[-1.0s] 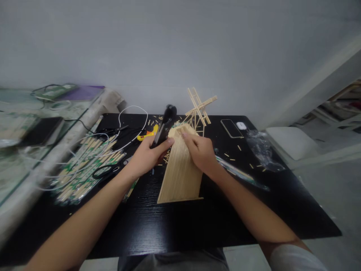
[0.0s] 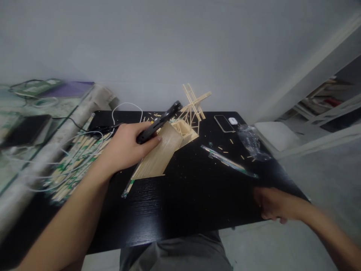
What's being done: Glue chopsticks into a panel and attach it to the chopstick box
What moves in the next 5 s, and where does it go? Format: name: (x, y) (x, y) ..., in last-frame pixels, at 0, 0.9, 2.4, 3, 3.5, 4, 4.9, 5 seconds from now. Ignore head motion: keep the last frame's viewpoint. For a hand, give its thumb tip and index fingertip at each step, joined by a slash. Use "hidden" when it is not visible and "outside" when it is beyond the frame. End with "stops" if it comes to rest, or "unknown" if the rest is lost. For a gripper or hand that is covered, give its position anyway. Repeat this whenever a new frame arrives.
chopstick panel: (160, 154) (167, 152) (186, 180) (186, 148) (190, 156) (201, 159) stops
black cutting shears: (160, 123) (158, 124) (169, 126) (149, 113) (158, 119) (164, 120) stops
left hand: (160, 138)/(153, 142) (163, 139)/(155, 143) (177, 143)/(172, 146) (151, 124)/(150, 119) (157, 131)/(159, 115) (158, 132)/(161, 116) (160, 135)/(163, 121) (159, 135)/(163, 120)
right hand: (265, 216)/(260, 205) (184, 145)/(184, 138) (180, 154)/(176, 143) (192, 122)/(191, 123) (189, 126)/(188, 124) (188, 128)/(184, 124) (190, 125)/(187, 124) (190, 126)/(187, 124)

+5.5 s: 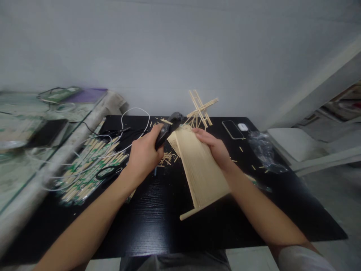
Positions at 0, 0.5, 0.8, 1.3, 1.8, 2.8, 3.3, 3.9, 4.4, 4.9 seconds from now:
chopstick panel: (201, 167) (199, 162) (202, 183) (203, 187) (196, 199) (189, 192) (199, 153) (200, 153) (196, 156) (197, 156)
black cutting shears: (169, 129) (169, 132) (172, 150) (171, 155) (159, 157) (154, 159) (153, 151) (167, 161) stops
left hand: (159, 142)/(163, 129) (162, 142)/(161, 136) (164, 160)/(163, 154) (165, 164)/(163, 158) (174, 164)/(170, 170) (167, 165)/(155, 172) (166, 163)/(162, 163) (164, 168)/(162, 161) stops
right hand: (194, 134)/(192, 132) (191, 140)/(188, 137) (193, 158)/(190, 155) (194, 164)/(192, 160) (193, 167)/(192, 166) (192, 185)/(183, 167) (192, 171)/(189, 171) (194, 169)/(190, 170) (194, 171)/(190, 171) (193, 172)/(189, 172)

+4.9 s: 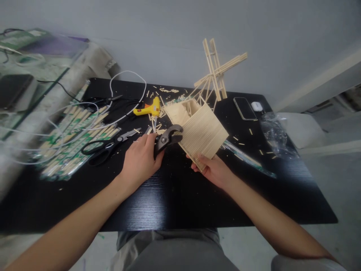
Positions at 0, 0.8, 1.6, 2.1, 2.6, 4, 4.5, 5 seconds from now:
chopstick panel: (202, 136) (211, 132) (212, 133) (212, 133) (212, 133) (178, 169) (199, 158) (204, 155)
black cutting shears: (167, 139) (167, 139) (169, 141) (170, 141) (169, 142) (136, 127) (146, 125) (163, 135)
left hand: (161, 146)/(157, 138) (166, 148)/(162, 138) (169, 151)/(167, 141) (168, 150)/(164, 143) (169, 151)/(165, 145) (161, 138)/(155, 143) (156, 139)/(158, 138) (167, 146)/(166, 144)
right hand: (196, 154)/(190, 153) (194, 156)/(189, 154) (193, 157)/(189, 156) (192, 157)/(189, 156) (193, 156)/(188, 155) (190, 172)/(180, 164) (200, 145)/(197, 136) (207, 142)/(203, 134)

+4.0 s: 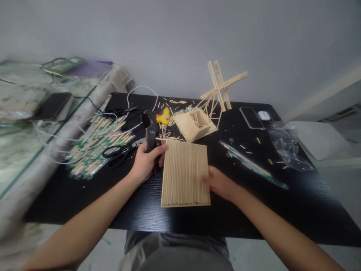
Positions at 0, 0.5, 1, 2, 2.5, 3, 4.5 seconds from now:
chopstick panel: (186, 173) (206, 164) (211, 161) (204, 179) (203, 178) (202, 177) (188, 183)
black cutting shears: (151, 134) (158, 133) (172, 142) (174, 142) (173, 142) (173, 143) (158, 132)
left hand: (171, 144)/(165, 148) (166, 145)/(168, 144) (175, 152)/(174, 150) (168, 152)/(173, 137) (166, 152)/(171, 140) (164, 151)/(167, 141) (172, 142)/(168, 152)
right hand: (197, 176)/(188, 169) (207, 151)/(204, 143) (213, 149)/(209, 141) (203, 160)/(199, 150) (203, 161)/(200, 150) (202, 160)/(197, 152) (197, 165)/(198, 153)

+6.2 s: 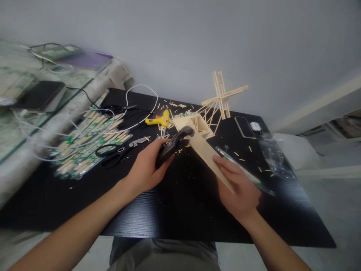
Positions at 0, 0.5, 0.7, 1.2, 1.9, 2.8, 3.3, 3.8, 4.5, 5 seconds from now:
chopstick panel: (209, 158) (209, 161) (210, 160) (212, 156) (210, 155) (213, 156) (212, 155) (203, 157) (196, 174) (194, 187)
black cutting shears: (174, 145) (175, 147) (177, 146) (178, 147) (177, 147) (177, 149) (174, 147) (169, 141) (164, 142) (175, 150)
left hand: (171, 155)/(171, 145) (165, 157)/(165, 155) (167, 157)/(169, 149) (167, 159)/(168, 153) (163, 159)/(166, 154) (169, 158)/(172, 145) (173, 155)/(170, 156) (168, 149)/(163, 145) (164, 149)/(160, 138) (179, 163)/(173, 160)
right hand: (215, 173)/(213, 171) (214, 175)/(213, 175) (214, 174)/(215, 174) (220, 174)/(213, 174) (219, 172)/(210, 173) (222, 171)/(212, 172) (223, 171)/(220, 174) (216, 145)/(213, 143) (204, 153)/(201, 160) (193, 165)/(195, 172)

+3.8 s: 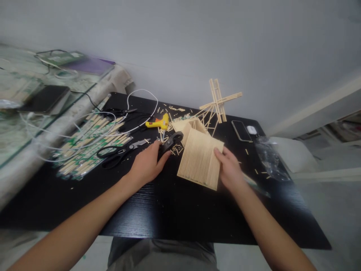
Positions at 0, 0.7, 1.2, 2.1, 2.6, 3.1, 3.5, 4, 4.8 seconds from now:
chopstick panel: (201, 159) (194, 175) (192, 189) (191, 189) (190, 186) (190, 183) (194, 185) (191, 196) (189, 188)
black cutting shears: (169, 144) (164, 144) (174, 152) (176, 152) (174, 149) (173, 148) (173, 148) (170, 146) (174, 148)
left hand: (168, 151)/(163, 148) (164, 151)/(159, 140) (178, 165)/(172, 161) (174, 161)/(173, 157) (173, 159)/(171, 156) (172, 158)/(172, 155) (171, 158)/(172, 154) (170, 156)/(170, 154) (173, 159)/(172, 156)
right hand: (213, 147)/(210, 145) (202, 155)/(200, 162) (191, 167)/(194, 173) (175, 193)/(180, 167) (174, 191)/(178, 165) (177, 187)/(178, 162) (192, 189)/(186, 158) (188, 219)/(189, 206) (175, 191)/(179, 165)

